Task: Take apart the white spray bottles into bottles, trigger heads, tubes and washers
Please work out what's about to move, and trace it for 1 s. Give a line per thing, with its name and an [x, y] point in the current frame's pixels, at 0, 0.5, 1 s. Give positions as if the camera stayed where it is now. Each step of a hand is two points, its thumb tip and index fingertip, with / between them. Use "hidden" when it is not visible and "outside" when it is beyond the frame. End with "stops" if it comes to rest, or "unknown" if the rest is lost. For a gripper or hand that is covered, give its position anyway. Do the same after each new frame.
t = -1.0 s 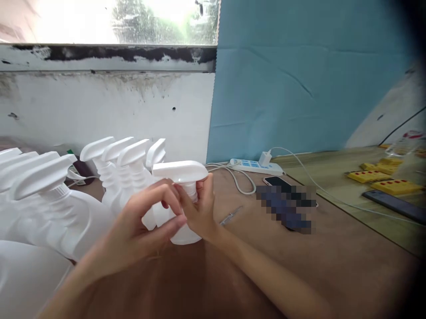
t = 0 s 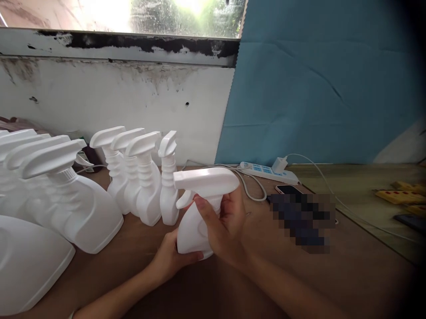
white plastic bottle body: [194, 231] [200, 237] [202, 237]
left hand: [203, 254]/[201, 232] [204, 264]/[202, 249] [203, 261]/[202, 248]
right hand: [196, 201]/[211, 188] [192, 210]/[192, 212] [199, 218]/[197, 217]

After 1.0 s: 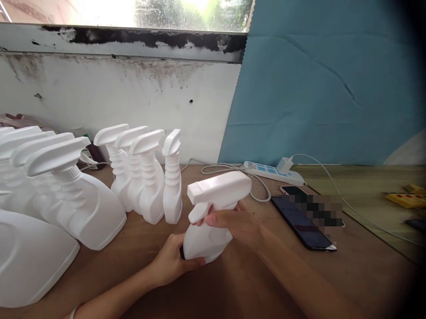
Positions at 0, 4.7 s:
white trigger spray head: [220, 191] [193, 197]
right hand: [204, 221]/[202, 220] [201, 202]/[203, 197]

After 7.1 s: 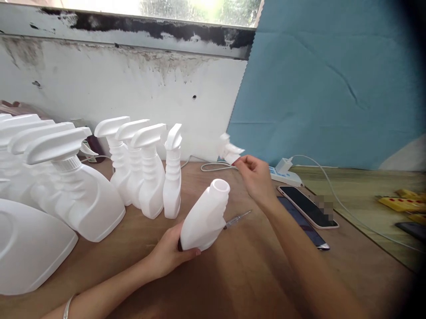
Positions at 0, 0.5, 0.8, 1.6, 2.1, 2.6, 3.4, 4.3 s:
white plastic bottle body: [205, 219] [208, 230] [216, 236] [221, 161] [222, 166] [219, 174] stops
white trigger spray head: [230, 149] [210, 184] [206, 192] [244, 146] [245, 161] [234, 176] [189, 271] [184, 271]
thin translucent dip tube: hidden [262, 192] [260, 198] hidden hidden hidden [248, 256] [236, 252]
left hand: [200, 252]/[202, 228] [202, 261]/[207, 235] [205, 274]/[209, 235] [200, 267]/[212, 249] [200, 269]/[212, 248] [197, 266]/[209, 247] [195, 280]/[205, 266] [189, 275]/[190, 273]
right hand: [236, 162]/[235, 169] [226, 209]/[241, 194] [235, 206]/[240, 195] [246, 160]/[250, 158] [247, 174]/[250, 171] [243, 179]/[244, 179] [201, 263]/[200, 269] [194, 264]/[205, 271]

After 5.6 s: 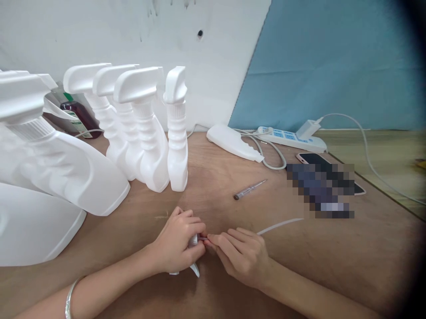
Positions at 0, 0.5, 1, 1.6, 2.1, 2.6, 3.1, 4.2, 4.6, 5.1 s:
white trigger spray head: [192, 249] [185, 250] [183, 240] [180, 263] [191, 255] [192, 251] [206, 249] [200, 231] [196, 240] [199, 240]
thin translucent dip tube: [260, 232] [263, 230] [255, 245] [251, 224] stops
clear-handled tester screwdriver: [250, 190] [250, 190] [250, 190] [250, 190] [248, 190] [240, 185] [223, 211] [251, 242] [257, 285] [258, 242]
left hand: [200, 241]/[199, 245] [193, 236]/[195, 243] [195, 224]/[197, 226] [196, 251]/[186, 247] [201, 243]/[194, 237] [203, 240]/[197, 234] [206, 248]/[202, 230] [205, 234]/[193, 220] [209, 253]/[200, 235] [206, 244]/[197, 233]
right hand: [211, 240]/[213, 243] [224, 231]/[226, 238] [225, 251]/[208, 239] [185, 235]/[176, 231] [255, 198]/[231, 186] [239, 193]/[232, 182] [224, 189]/[218, 209] [212, 229]/[211, 229] [210, 253]/[210, 255] [213, 235]/[213, 235]

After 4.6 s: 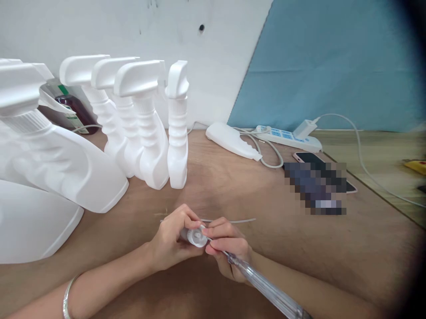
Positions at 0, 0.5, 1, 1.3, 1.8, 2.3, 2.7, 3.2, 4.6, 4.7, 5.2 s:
white trigger spray head: [196, 237] [199, 237] [201, 239] [203, 241] [200, 234] [201, 244] [199, 242] [198, 243] [201, 252] [201, 252] [202, 256]
clear-handled tester screwdriver: [256, 279] [257, 239] [242, 210] [226, 201] [244, 216] [236, 205] [238, 211] [236, 211] [220, 202] [219, 202] [225, 205]
left hand: [209, 249]/[201, 232] [205, 240]/[197, 229] [204, 241]/[197, 229] [207, 240]/[198, 228] [204, 231]/[197, 220] [203, 237]/[202, 232] [200, 232]/[200, 233] [200, 233]/[201, 238] [201, 238]/[199, 240] [201, 239]/[199, 242] [201, 241]/[200, 246]
right hand: [210, 249]/[211, 251] [213, 231]/[214, 232] [217, 215]/[218, 220] [214, 208]/[215, 216] [216, 215]/[215, 217] [213, 214]/[213, 218] [209, 218]/[210, 221] [208, 219]/[209, 222] [205, 209]/[209, 217] [205, 210]/[209, 217] [204, 216]/[208, 220]

